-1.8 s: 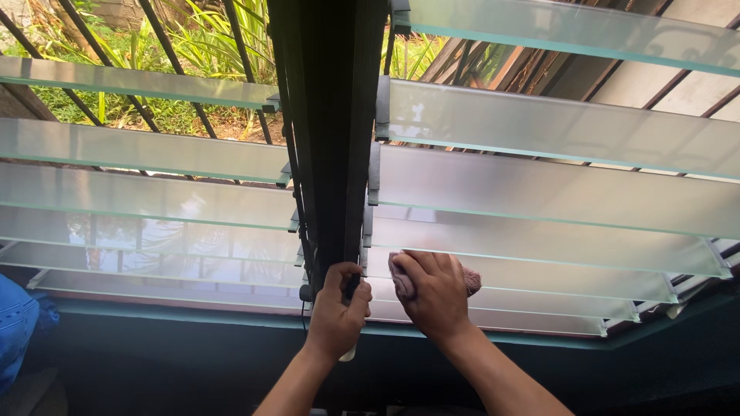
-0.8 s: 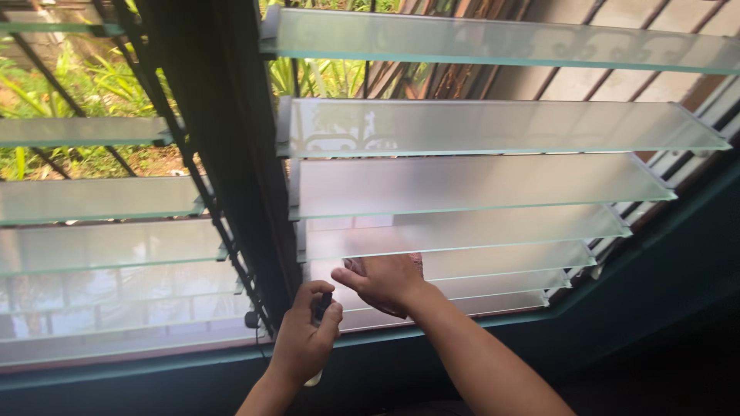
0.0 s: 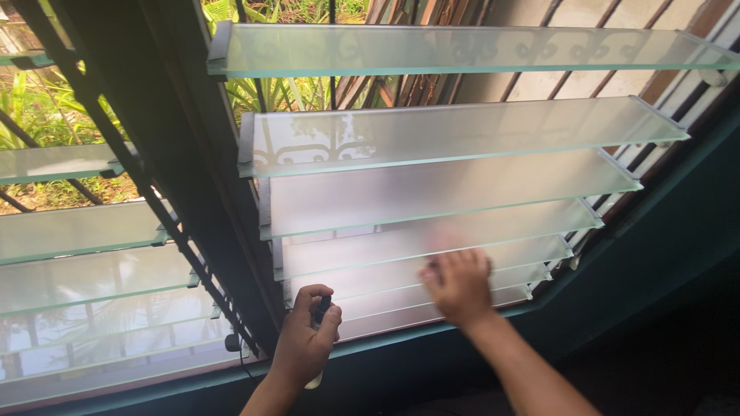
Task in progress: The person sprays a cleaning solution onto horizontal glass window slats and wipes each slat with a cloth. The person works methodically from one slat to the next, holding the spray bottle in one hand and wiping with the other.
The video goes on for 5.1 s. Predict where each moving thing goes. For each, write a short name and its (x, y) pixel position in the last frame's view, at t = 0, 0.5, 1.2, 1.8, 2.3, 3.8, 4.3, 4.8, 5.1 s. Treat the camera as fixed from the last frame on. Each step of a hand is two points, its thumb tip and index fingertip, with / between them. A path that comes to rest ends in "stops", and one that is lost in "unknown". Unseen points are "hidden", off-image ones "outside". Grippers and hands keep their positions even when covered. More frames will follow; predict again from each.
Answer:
small clear spray bottle with black nozzle: (318, 341) (324, 328) (314, 336) (288, 348) (296, 345) (294, 336) (294, 340) stops
pinkish-purple cleaning cloth: (453, 259) (482, 264) (395, 277) (536, 255) (427, 263) (474, 239) (353, 270) (404, 252) (357, 270)
left hand: (337, 311)/(330, 295) (346, 303)/(341, 287) (330, 303)/(322, 287) (307, 314)/(300, 298) (313, 307)/(305, 293) stops
right hand: (423, 271)/(433, 258) (472, 286)/(469, 252) (384, 299)/(371, 263) (524, 270)/(521, 239) (406, 279)/(408, 249) (439, 250)/(447, 226) (328, 294)/(327, 272) (368, 266)/(374, 243) (332, 286)/(332, 274)

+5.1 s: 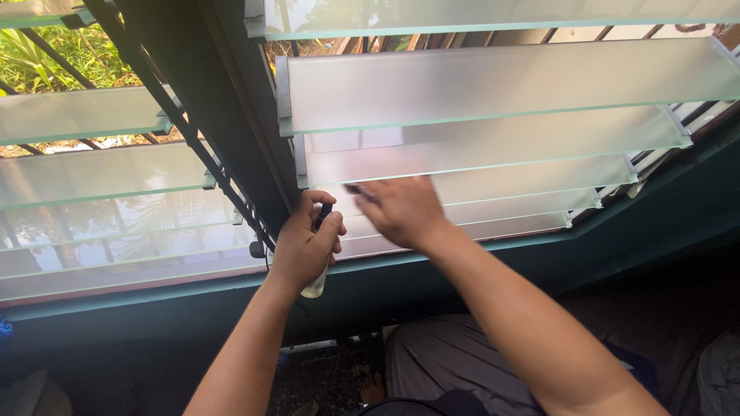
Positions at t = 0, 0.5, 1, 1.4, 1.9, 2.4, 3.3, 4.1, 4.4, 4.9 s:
pinkish-purple cleaning cloth: (387, 185) (453, 179) (440, 192) (406, 196) (466, 194) (597, 185) (561, 167) (389, 186) (497, 165) (589, 165)
right hand: (361, 199)/(360, 187) (423, 196)/(419, 174) (422, 213)/(412, 182) (392, 216)/(377, 187) (451, 203)/(436, 185) (571, 192)/(573, 164) (531, 163)/(545, 137) (354, 206)/(348, 188) (474, 169)/(464, 139) (555, 158)/(567, 139)

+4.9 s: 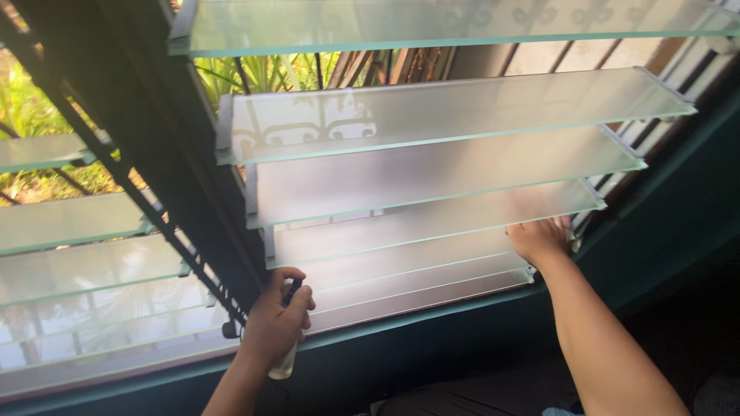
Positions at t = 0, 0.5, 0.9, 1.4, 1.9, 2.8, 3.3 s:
small clear spray bottle with black nozzle: (287, 329) (288, 334) (288, 337) (249, 362) (254, 359) (305, 334) (297, 327)
pinkish-purple cleaning cloth: (541, 222) (527, 227) (403, 243) (345, 272) (321, 301) (487, 251) (464, 235)
left hand: (308, 290)/(305, 279) (310, 293)/(308, 282) (309, 297)/(307, 284) (266, 316)/(264, 302) (270, 313)/(268, 299) (330, 296)/(328, 282) (322, 291)/(317, 277)
right hand: (510, 218)/(518, 199) (497, 225)/(502, 202) (371, 257)/(374, 225) (323, 301)/(309, 268) (308, 328)/(287, 316) (453, 242)/(466, 225) (444, 248)/(439, 252)

